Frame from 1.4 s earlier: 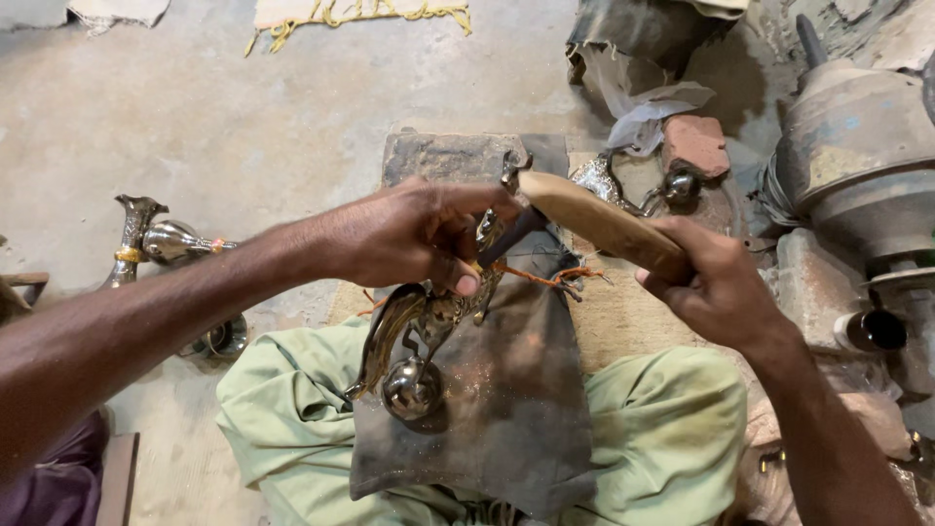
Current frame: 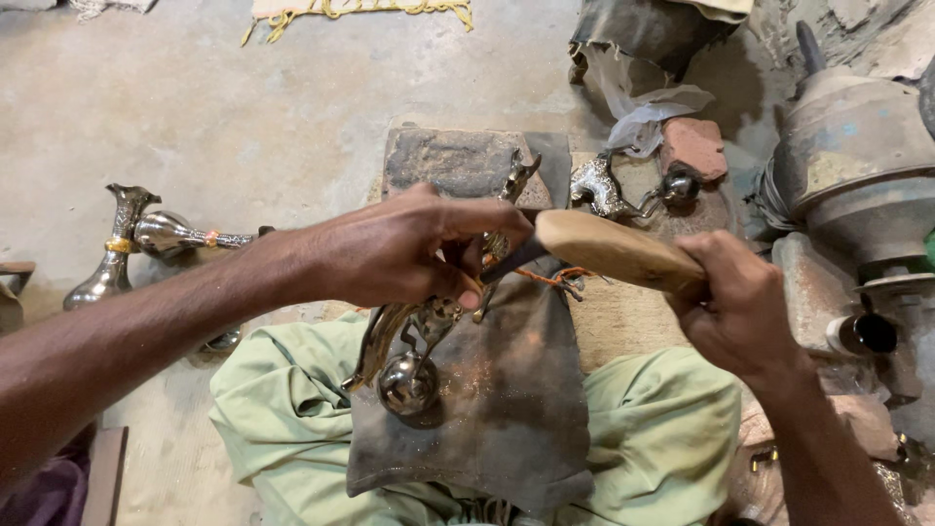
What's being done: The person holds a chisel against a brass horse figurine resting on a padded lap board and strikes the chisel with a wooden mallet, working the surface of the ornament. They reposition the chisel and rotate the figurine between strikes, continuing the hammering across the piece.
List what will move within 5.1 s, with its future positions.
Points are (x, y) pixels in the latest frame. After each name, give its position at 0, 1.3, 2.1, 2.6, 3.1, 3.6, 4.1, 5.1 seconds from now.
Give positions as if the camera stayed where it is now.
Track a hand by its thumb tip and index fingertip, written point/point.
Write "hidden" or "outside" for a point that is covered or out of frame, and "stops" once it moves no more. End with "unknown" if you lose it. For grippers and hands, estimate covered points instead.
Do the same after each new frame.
wooden mallet: (625, 253) (632, 213) (701, 129) (695, 115) (668, 122) (637, 115) (557, 196) (692, 276)
dark chisel: (511, 262) (520, 233) (514, 235) (499, 230) (479, 226) (461, 227) (428, 241) (500, 280)
left hand: (484, 298)/(534, 249) (497, 282)/(526, 214) (495, 290)/(525, 229) (482, 286)/(514, 223) (468, 275)/(500, 220) (453, 274)/(477, 229) (431, 276)/(445, 222) (468, 305)/(506, 281)
right hand: (662, 278)/(677, 250) (708, 242)/(686, 199) (703, 233)/(683, 197) (690, 232)/(692, 208) (682, 224)/(672, 192) (655, 203)/(665, 175) (657, 198)/(623, 152) (637, 271)/(642, 259)

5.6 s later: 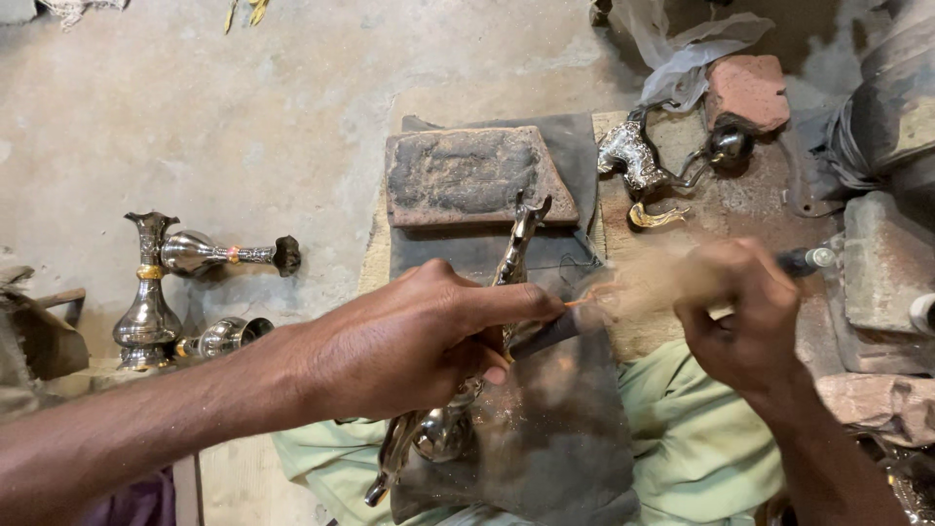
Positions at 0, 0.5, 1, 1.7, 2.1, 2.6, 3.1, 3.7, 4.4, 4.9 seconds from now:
wooden mallet: (665, 282) (716, 254) (700, 230) (636, 268) (635, 248) (699, 182) (676, 139) (639, 148) (628, 128) (618, 177)
dark chisel: (541, 336) (539, 319) (529, 315) (519, 311) (508, 306) (486, 299) (474, 286) (458, 278) (431, 283) (404, 351)
brass horse figurine on a ball: (467, 383) (467, 383) (467, 383) (467, 383) (467, 383) (467, 383) (467, 383) (467, 383) (467, 383) (455, 364)
orange cord: (576, 302) (576, 302) (576, 302) (576, 302) (576, 302) (576, 302) (576, 302) (576, 302) (576, 302) (510, 317)
left hand: (485, 354)/(553, 316) (487, 354)/(549, 304) (505, 361)/(547, 292) (490, 361)/(532, 289) (486, 361)/(529, 283) (474, 358)/(511, 275) (467, 351)/(494, 267) (454, 339)/(478, 274) (434, 338)/(450, 279) (409, 390)/(401, 378)
right hand: (685, 287)/(699, 266) (669, 286)/(690, 261) (657, 291)/(684, 252) (677, 282)/(679, 241) (711, 268)/(693, 220) (695, 246)/(695, 181) (703, 234)/(691, 184) (720, 188)/(664, 129) (688, 183)/(648, 129) (589, 269)/(598, 212)

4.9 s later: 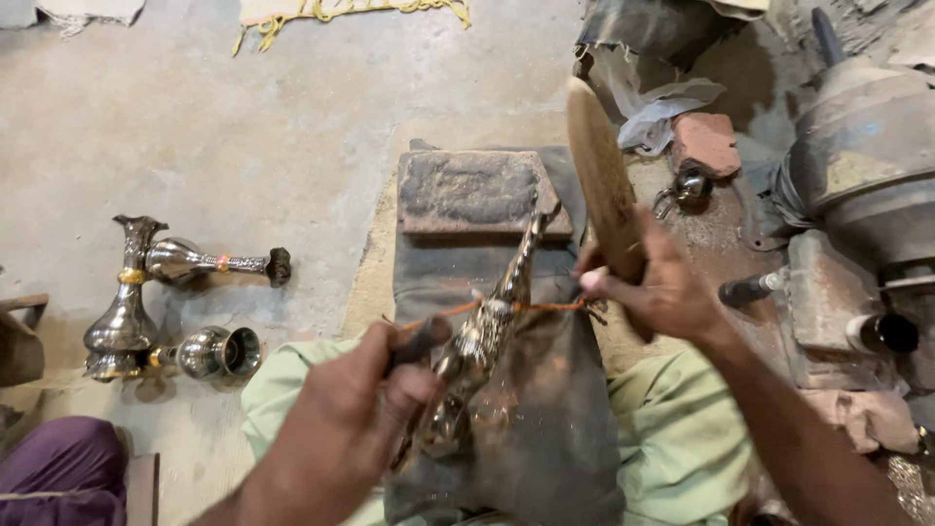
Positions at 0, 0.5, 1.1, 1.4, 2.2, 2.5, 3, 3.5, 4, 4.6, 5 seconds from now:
wooden mallet: (609, 197) (555, 250) (624, 335) (633, 298) (677, 290) (648, 288) (592, 253) (644, 196) (633, 161) (608, 275) (594, 224)
dark chisel: (418, 343) (387, 226) (418, 321) (422, 304) (416, 318) (481, 325) (501, 329) (510, 330) (507, 329) (507, 342) (500, 335)
brass horse figurine on a ball: (476, 343) (462, 312) (527, 377) (525, 390) stops
orange cord: (523, 307) (500, 277) (509, 338) (501, 334) (461, 325) stops
left hand: (423, 379)/(412, 371) (412, 266)/(401, 274) (456, 333)/(442, 334) (440, 328)/(423, 299) (430, 347)/(437, 320) (485, 360)/(499, 311) (499, 360)/(506, 305) (505, 363)/(512, 304) (502, 360)/(510, 303) (499, 365)/(511, 310) (497, 367)/(505, 312)
right hand: (584, 279)/(591, 228) (525, 318)/(528, 223) (622, 398)/(622, 339) (619, 389)/(611, 337) (650, 336)/(666, 297) (667, 347)/(665, 285) (658, 289)/(640, 244) (664, 265)/(659, 230) (655, 257)/(650, 213) (688, 250)/(653, 231) (667, 267)/(633, 231)

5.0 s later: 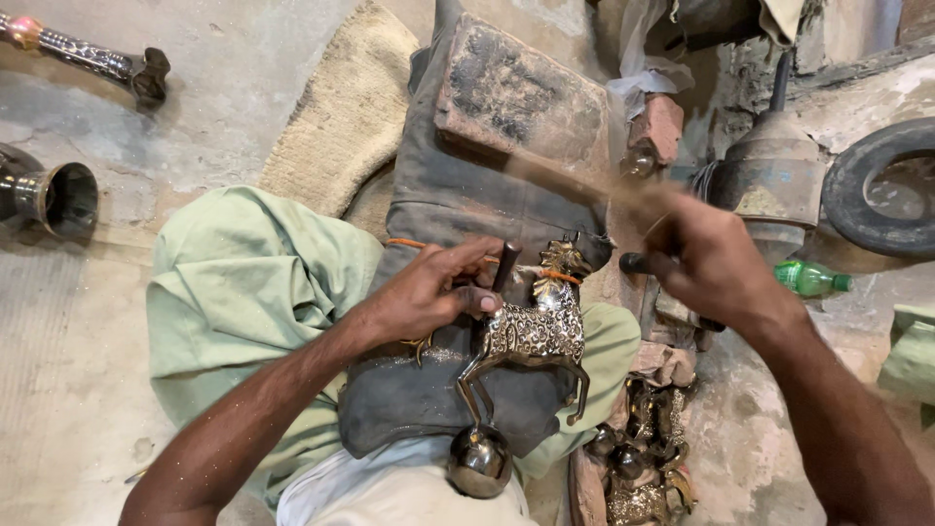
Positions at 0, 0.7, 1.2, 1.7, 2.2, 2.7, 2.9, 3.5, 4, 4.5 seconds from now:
wooden mallet: (606, 187) (638, 173) (569, 199) (534, 261) (531, 279) (541, 292) (537, 297) (598, 291) (596, 305) (609, 307)
dark chisel: (503, 272) (498, 281) (498, 289) (495, 305) (493, 314) hidden hidden hidden (506, 328) (503, 333)
left hand: (495, 303)/(511, 250) (493, 311)/(502, 267) (488, 316)/(499, 277) (486, 323)/(503, 286) (486, 333)/(503, 309) (492, 340)/(506, 310) (487, 342)/(504, 316) (494, 336)/(509, 307) (496, 340)/(515, 312) (503, 345)/(518, 315)
right hand: (657, 249)/(640, 208) (633, 254)/(639, 203) (635, 266)/(626, 222) (626, 277)/(617, 251) (633, 298)/(617, 258) (641, 312)/(628, 268) (641, 311)/(624, 275) (670, 320)/(659, 277) (686, 326)/(674, 287) (701, 307)/(687, 279)

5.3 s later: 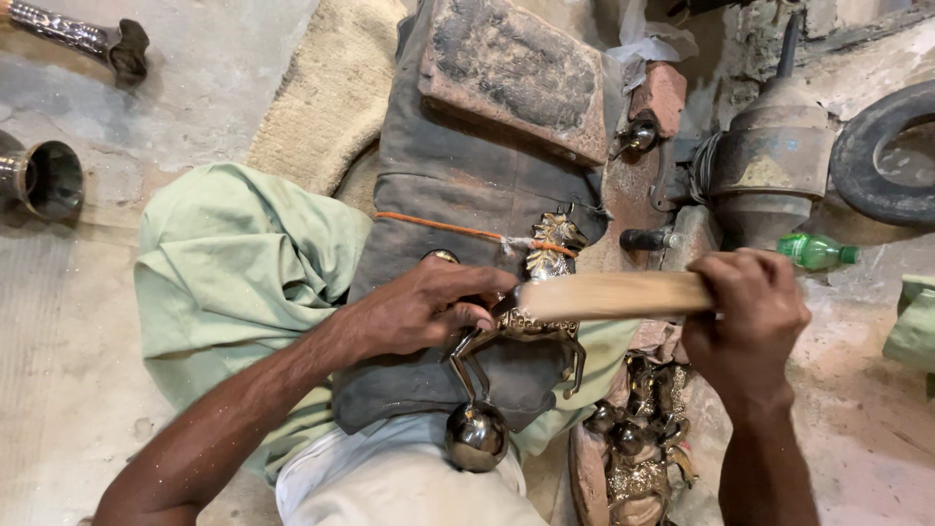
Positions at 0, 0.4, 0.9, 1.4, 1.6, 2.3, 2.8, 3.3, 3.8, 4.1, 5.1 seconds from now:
wooden mallet: (625, 295) (692, 265) (713, 290) (720, 288) (743, 297) (674, 343) (637, 351) (606, 347) (642, 356) (632, 353) (630, 356)
dark chisel: (504, 304) (507, 310) (517, 311) (525, 317) (528, 320) (522, 325) (524, 331) stops
left hand: (496, 323)/(517, 287) (491, 329)/(515, 293) (491, 327)/(522, 293) (501, 337)/(535, 297) (498, 339)/(538, 304) (492, 338)/(541, 305) (487, 342)/(535, 316) (483, 338)/(536, 318) (480, 337)/(537, 320) (481, 341)/(539, 321) (479, 344)/(530, 319)
right hand: (701, 291)/(699, 267) (665, 303)/(695, 275) (663, 310)/(685, 292) (651, 318)/(681, 299) (656, 312)/(699, 292) (635, 336)/(662, 326) (626, 355)/(649, 339) (623, 355)/(637, 339) (625, 353)/(645, 337) (618, 348)/(636, 337) (593, 363)/(616, 342)

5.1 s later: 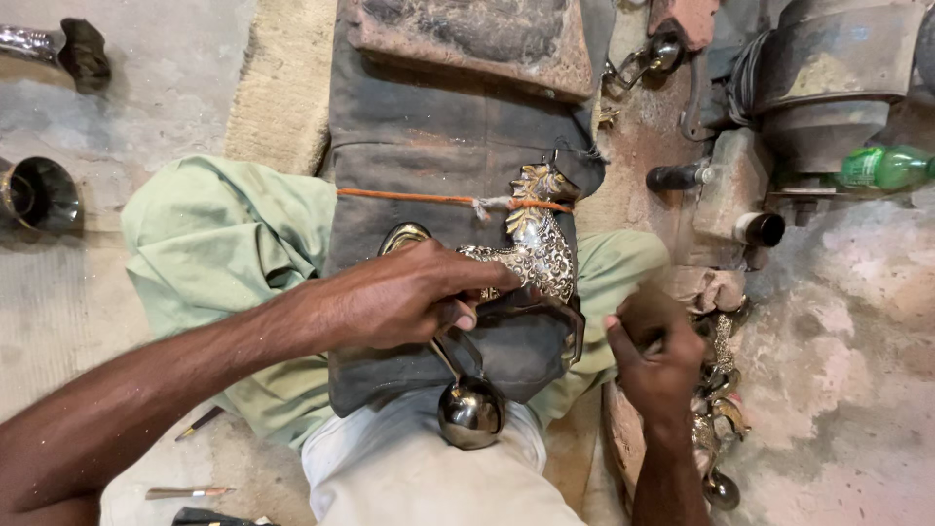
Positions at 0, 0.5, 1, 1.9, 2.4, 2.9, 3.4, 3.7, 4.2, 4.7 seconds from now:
wooden mallet: (653, 311) (585, 302) (584, 303) (638, 299) (670, 269) (664, 246) (660, 276) (725, 301) (719, 332) (618, 353)
dark chisel: (508, 302) (502, 304) (495, 299) (478, 315) (600, 252) (596, 256) (614, 265) (622, 275) (631, 302) (617, 324)
left hand: (463, 316)/(516, 285) (457, 313)/(510, 283) (459, 313)/(505, 277) (454, 338)/(486, 290) (581, 287)/(613, 229) (572, 277)/(612, 226) (578, 288)/(627, 244) (582, 296)/(635, 259) (591, 311)/(651, 288) (586, 320)/(644, 321)
right hand: (612, 321)/(636, 296) (613, 316)/(625, 292) (618, 308)/(622, 291) (619, 321)/(638, 292) (674, 310)/(702, 276) (756, 280)/(744, 249) (706, 313)/(708, 275) (670, 326)/(695, 309) (639, 348)/(666, 336) (615, 368)/(640, 360)

